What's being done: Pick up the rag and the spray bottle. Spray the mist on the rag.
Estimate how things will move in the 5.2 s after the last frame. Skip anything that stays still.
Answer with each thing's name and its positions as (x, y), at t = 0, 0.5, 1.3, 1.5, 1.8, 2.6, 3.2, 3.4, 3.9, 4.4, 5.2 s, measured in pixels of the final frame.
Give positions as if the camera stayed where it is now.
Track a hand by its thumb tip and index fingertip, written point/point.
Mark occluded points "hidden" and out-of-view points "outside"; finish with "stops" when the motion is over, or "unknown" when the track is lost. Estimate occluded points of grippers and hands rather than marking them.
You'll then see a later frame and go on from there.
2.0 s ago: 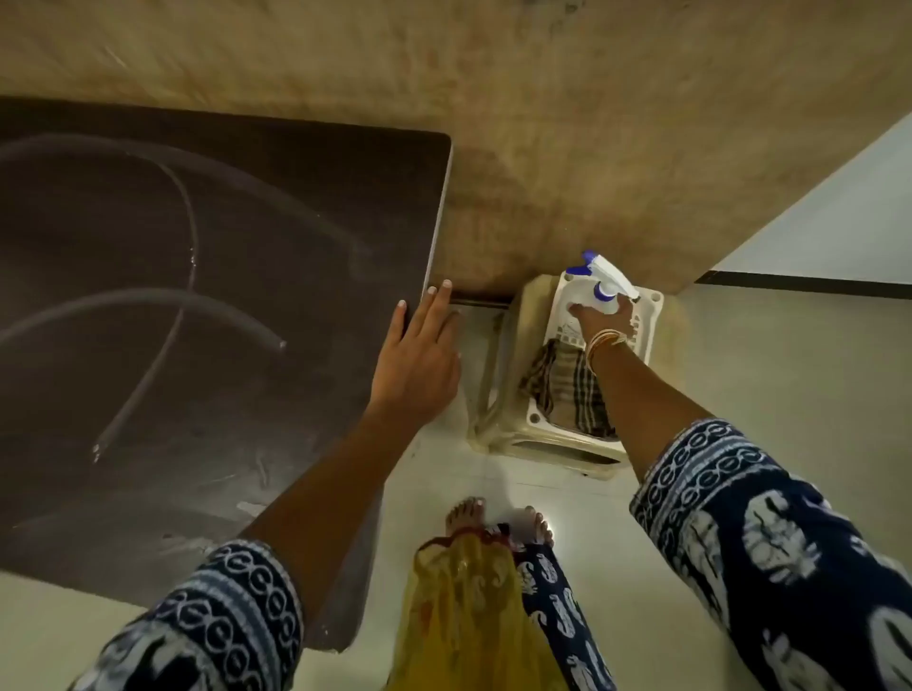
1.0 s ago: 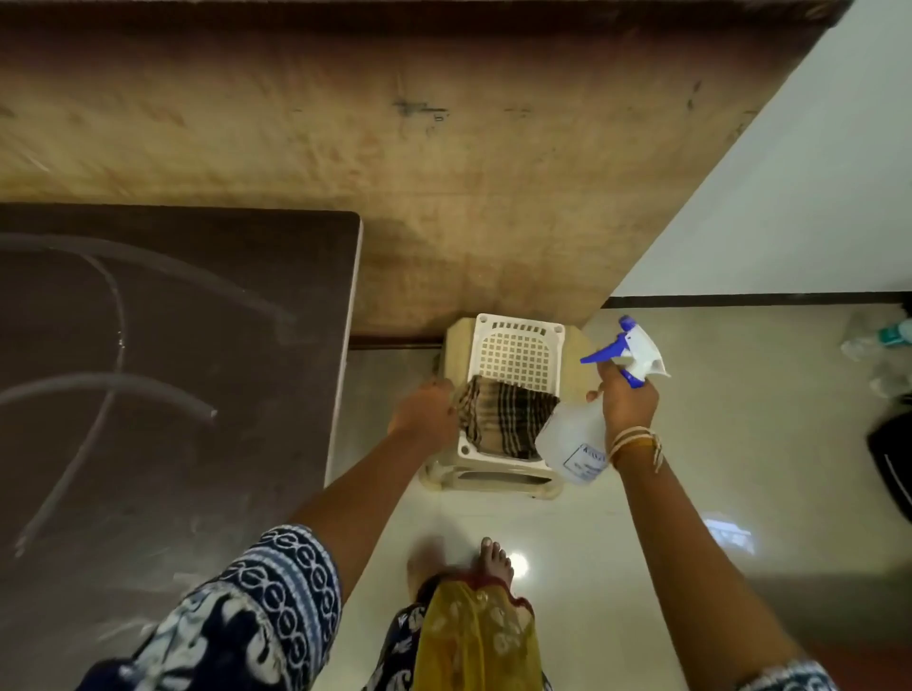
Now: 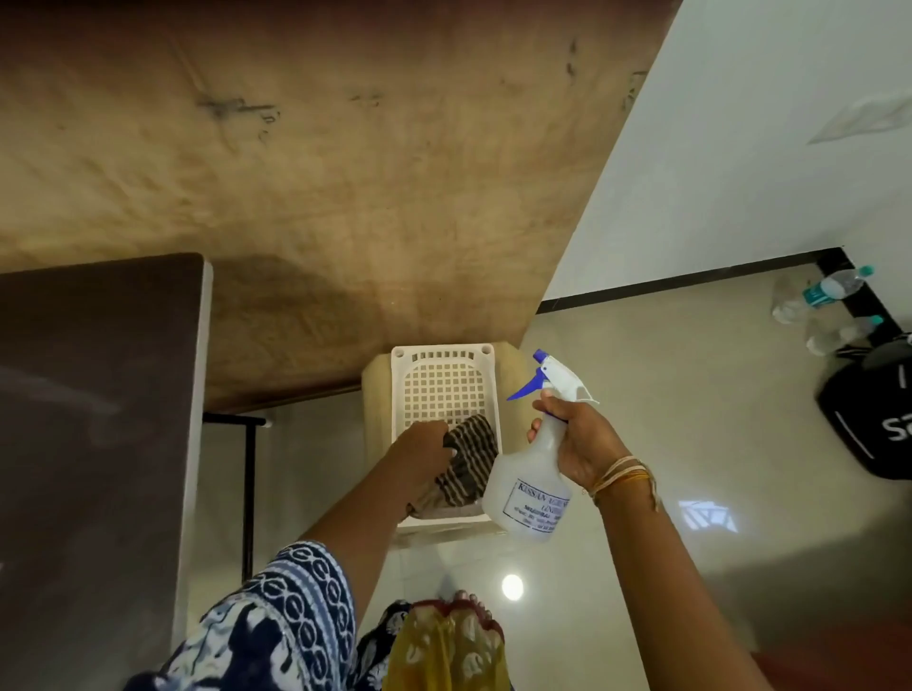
white spray bottle with blue trigger: (537, 460) (539, 476) outside outside outside hidden hidden hidden hidden hidden hidden
brown and black checked rag: (459, 463) (385, 423) (16, 653) outside outside hidden hidden hidden hidden hidden hidden
left hand: (453, 444)/(446, 442) (381, 393)/(382, 399) outside/(14, 580) outside outside unknown
right hand: (536, 403)/(535, 399) (523, 361)/(522, 366) (209, 581)/(240, 570) outside outside unknown

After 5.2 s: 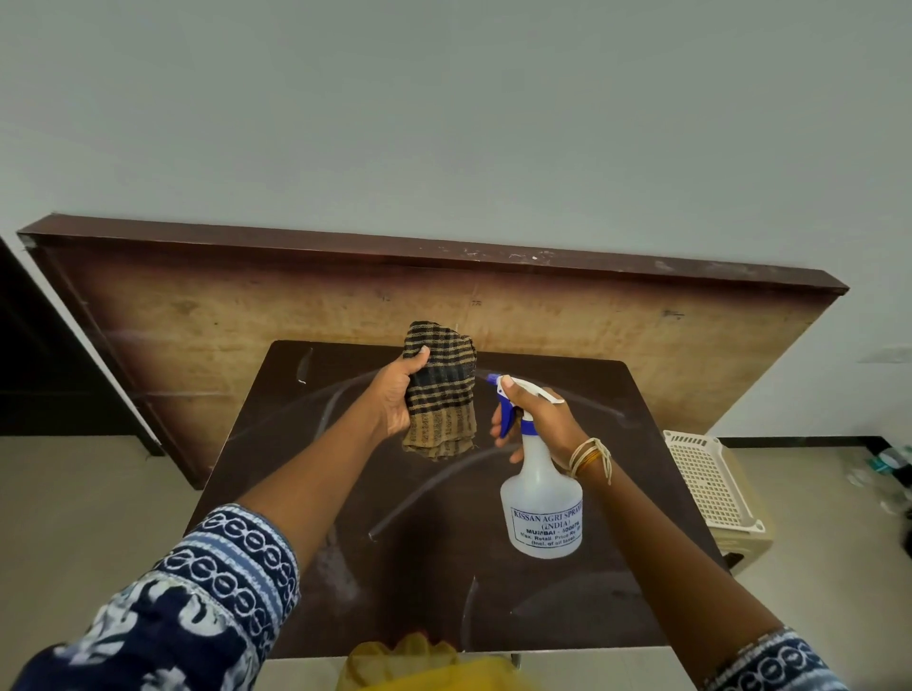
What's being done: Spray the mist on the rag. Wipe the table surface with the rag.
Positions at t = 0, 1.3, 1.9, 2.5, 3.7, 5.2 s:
white spray bottle with blue trigger: (539, 479) (575, 409) stops
brown and black checked rag: (440, 390) (494, 395) (494, 397) (505, 448) (421, 546) (228, 591)
left hand: (433, 357)/(445, 361) (487, 367)/(496, 374) (486, 371)/(494, 379) (497, 413)/(504, 428) (381, 515)/(390, 533) (180, 559)/(193, 556)
right hand: (505, 381)/(495, 417) (568, 363)/(576, 364) (576, 380)/(582, 374) (531, 410)/(513, 426) (444, 496)/(418, 509) (187, 634)/(180, 591)

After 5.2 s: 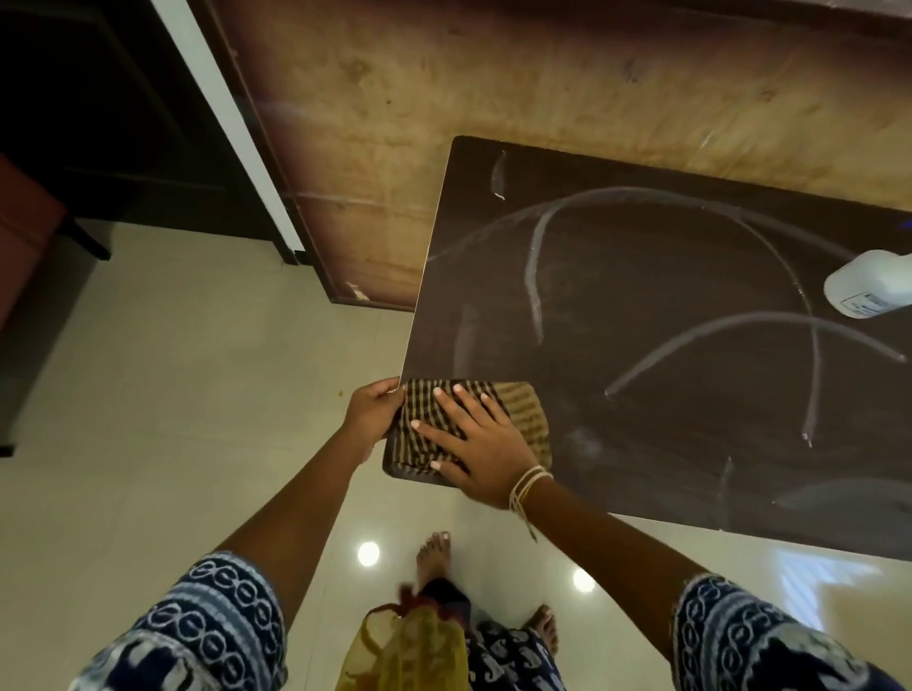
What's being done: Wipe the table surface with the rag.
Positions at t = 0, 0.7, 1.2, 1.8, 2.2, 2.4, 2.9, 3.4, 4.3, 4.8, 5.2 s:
brown and black checked rag: (467, 427) (461, 419) (487, 314) (510, 207) (497, 221) (508, 163) (488, 190) (516, 247) (561, 328) (592, 204) (592, 356)
left hand: (406, 386)/(411, 383) (399, 392)/(413, 391) (402, 366)/(408, 369) (414, 276)/(424, 292) (427, 273)/(424, 286) (428, 271)/(424, 283) (428, 274)/(422, 286) (457, 273)/(448, 255) (477, 291)/(468, 265) (487, 320)/(473, 289) (501, 386)/(491, 351)
right hand: (435, 461)/(419, 419) (434, 454)/(411, 423) (455, 349)/(445, 314) (485, 225)/(478, 201) (480, 246)/(461, 225) (480, 173)/(476, 154) (474, 200)/(463, 178) (496, 278)/(476, 253) (544, 360)/(520, 333) (560, 217)/(557, 196) (572, 385)/(550, 357)

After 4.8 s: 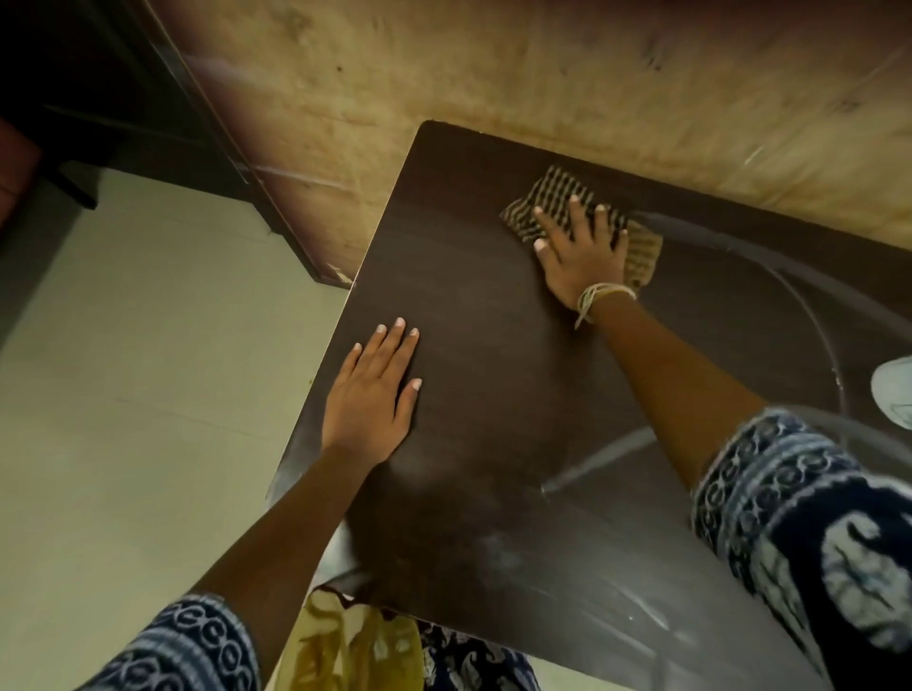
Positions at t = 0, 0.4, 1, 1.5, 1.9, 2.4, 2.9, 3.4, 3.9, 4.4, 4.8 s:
brown and black checked rag: (583, 232) (535, 445) (531, 564) (516, 551) (709, 390) (703, 283) (620, 246) (633, 216) (791, 271) (803, 325) (741, 487)
left hand: (412, 377)/(406, 331) (410, 469)/(410, 418) (406, 491)/(402, 438) (420, 478)/(415, 428) (480, 415)/(477, 371) (556, 284)/(542, 250) (563, 288)/(544, 245) (563, 286)/(547, 242) (580, 301)/(587, 265) (603, 393)/(598, 346) (608, 436)/(600, 377)
right hand: (538, 245)/(542, 214) (502, 479)/(482, 437) (498, 594)/(483, 541) (477, 581)/(467, 529) (651, 388)/(662, 351) (661, 303)/(661, 265) (595, 265)/(585, 231) (588, 236)/(588, 202) (722, 290)/(735, 256) (763, 334)/(766, 299) (695, 510)/(695, 460)

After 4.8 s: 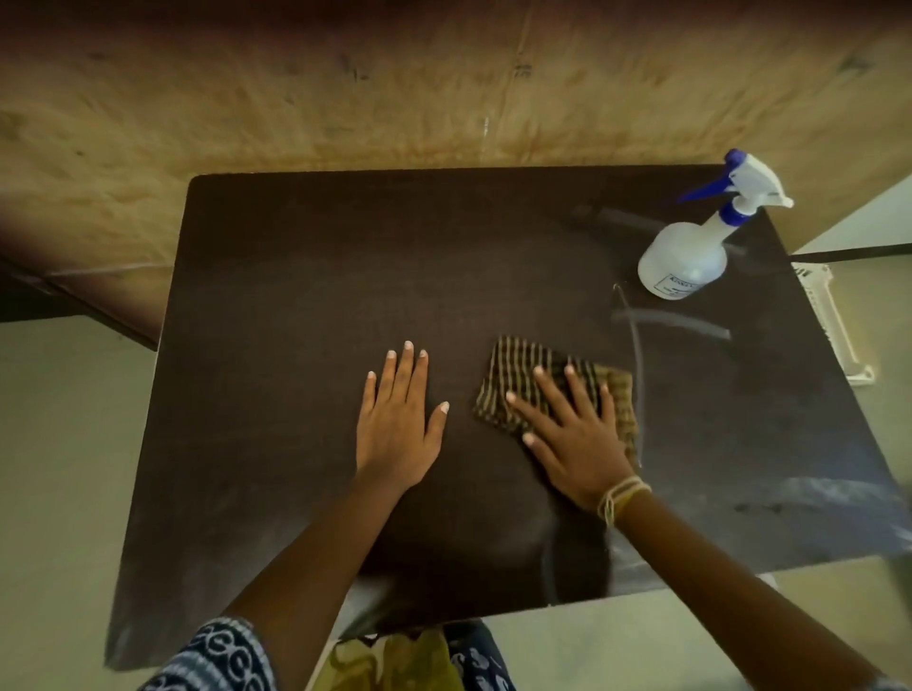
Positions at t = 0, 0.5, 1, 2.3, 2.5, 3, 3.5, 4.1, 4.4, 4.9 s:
white spray bottle with blue trigger: (697, 246) (697, 246) (697, 246) (697, 246) (697, 246) (697, 246) (697, 246) (697, 246) (707, 245) (624, 230)
brown and black checked rag: (556, 398) (647, 411) (716, 497) (868, 471) (861, 480) (823, 375) (669, 349) (762, 337) stops
left hand: (440, 400)/(417, 351) (456, 501)/(430, 436) (451, 497)/(431, 440) (652, 479)/(616, 431) (652, 479)/(617, 431) (645, 468)/(618, 417) (615, 417)/(582, 374) (650, 338)/(621, 304) (755, 232)/(717, 214) (650, 199)/(617, 203)
right hand: (529, 432)/(517, 390) (584, 423)/(599, 385) (675, 502)/(684, 463) (825, 481)/(825, 440) (784, 474)/(796, 436) (786, 388)/(789, 355) (664, 379)/(648, 345) (715, 337)/(730, 311) stops

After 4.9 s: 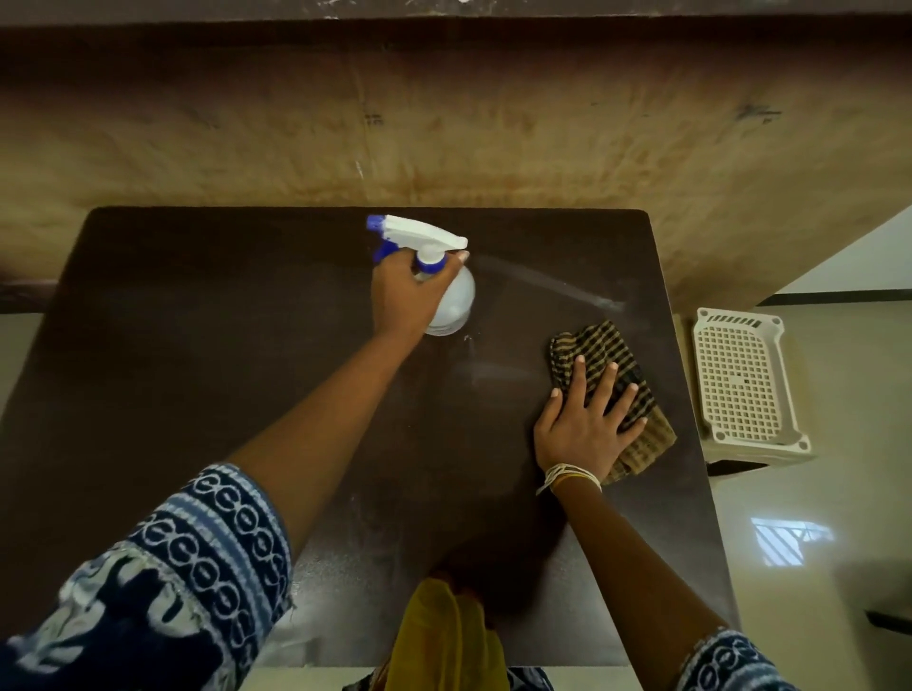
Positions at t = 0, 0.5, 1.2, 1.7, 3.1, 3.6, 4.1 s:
white spray bottle with blue trigger: (437, 285) (363, 300) stops
brown and black checked rag: (608, 398) (607, 397) (620, 285) (572, 245) (633, 331) (549, 433) (388, 423)
left hand: (453, 257)/(431, 257) (382, 323)/(329, 309) (432, 397)/(416, 358) (463, 361)/(439, 329) (463, 360)/(440, 327) (436, 405)/(434, 366) (286, 509)/(268, 467)
right hand: (557, 396)/(583, 367) (556, 393)/(580, 365) (581, 294)/(595, 269) (538, 259)/(541, 230) (606, 352)/(613, 318) (538, 464)/(538, 419) (351, 464)/(357, 420)

